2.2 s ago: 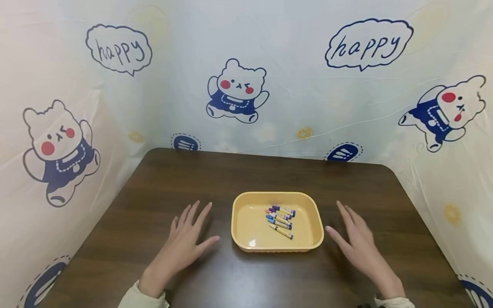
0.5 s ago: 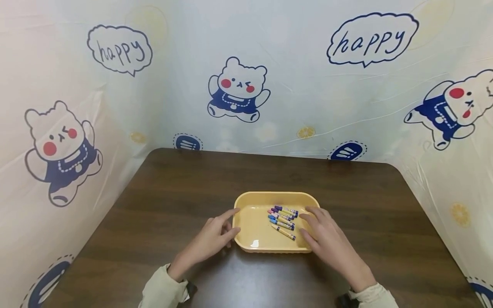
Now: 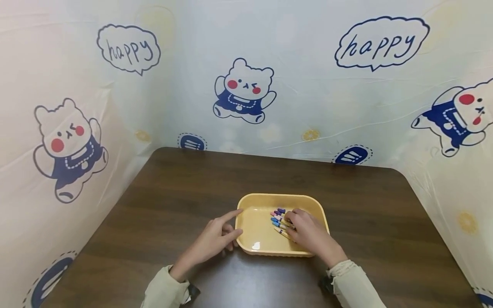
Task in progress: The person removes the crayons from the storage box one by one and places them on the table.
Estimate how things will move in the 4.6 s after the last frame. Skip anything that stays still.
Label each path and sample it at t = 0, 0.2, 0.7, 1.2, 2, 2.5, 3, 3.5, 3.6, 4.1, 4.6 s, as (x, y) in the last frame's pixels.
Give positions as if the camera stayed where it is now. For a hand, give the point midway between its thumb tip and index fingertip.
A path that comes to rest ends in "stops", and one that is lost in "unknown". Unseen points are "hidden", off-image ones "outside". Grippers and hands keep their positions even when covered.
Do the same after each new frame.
light pink crayon: (279, 217) (279, 217) (279, 217) (281, 217) (309, 214) (326, 216) (341, 227) (343, 237) (343, 241) (340, 246) (340, 246)
right hand: (279, 226) (279, 225) (278, 224) (280, 222) (303, 218) (320, 221) (336, 231) (338, 243) (337, 245) (334, 249) (335, 249)

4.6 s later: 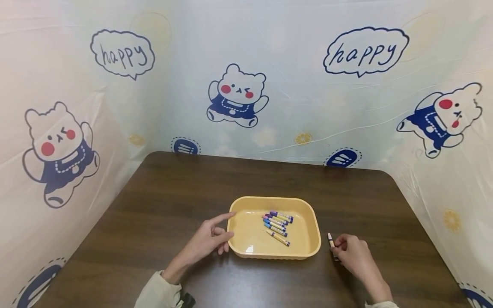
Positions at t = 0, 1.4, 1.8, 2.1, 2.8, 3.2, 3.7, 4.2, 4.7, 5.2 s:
right hand: (327, 249) (308, 221) (286, 215) (275, 216) (275, 222) (275, 220) (275, 219) (275, 221) (275, 219) (277, 217)

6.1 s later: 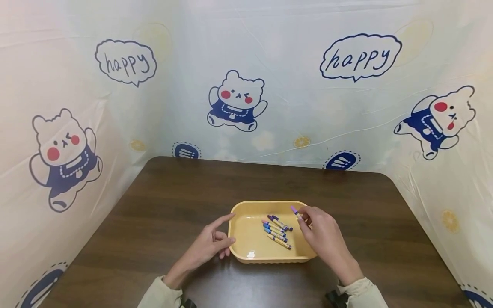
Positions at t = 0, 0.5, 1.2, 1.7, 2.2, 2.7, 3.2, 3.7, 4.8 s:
light purple crayon: (300, 216) (320, 223) (339, 242) (337, 247) (332, 241) stops
right hand: (293, 219) (314, 228) (333, 245) (329, 246) (323, 242) (323, 240) (323, 232) (308, 222) (275, 222)

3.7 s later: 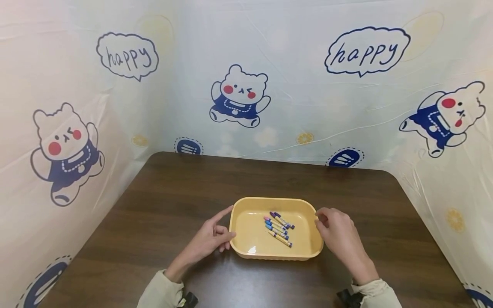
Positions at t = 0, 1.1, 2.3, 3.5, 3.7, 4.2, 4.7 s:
dark blue crayon: (284, 220) (284, 220) (283, 220) (281, 217) (289, 212) (304, 211) (325, 217)
right hand: (311, 220) (277, 219) (277, 223) (277, 218) (284, 215) (298, 215) (320, 221)

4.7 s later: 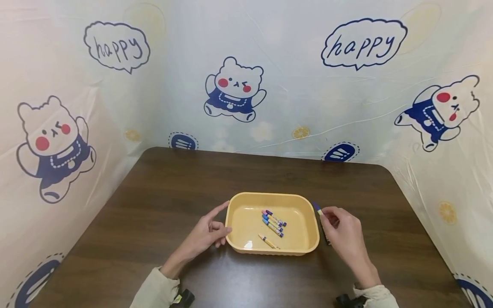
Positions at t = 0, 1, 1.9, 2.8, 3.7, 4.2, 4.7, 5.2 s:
dark blue crayon: (320, 212) (334, 231) stops
right hand: (315, 216) (328, 231) (327, 232) (327, 222) (292, 217) (272, 223) (263, 237) (263, 238)

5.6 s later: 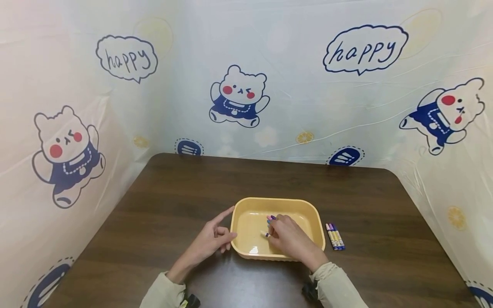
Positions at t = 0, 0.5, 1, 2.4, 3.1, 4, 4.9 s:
cream white crayon: (269, 236) (274, 225) (278, 217) (309, 224) (342, 224) (340, 234) (338, 237)
right hand: (265, 237) (267, 226) (271, 220) (302, 226) (335, 224) (335, 235) (333, 235)

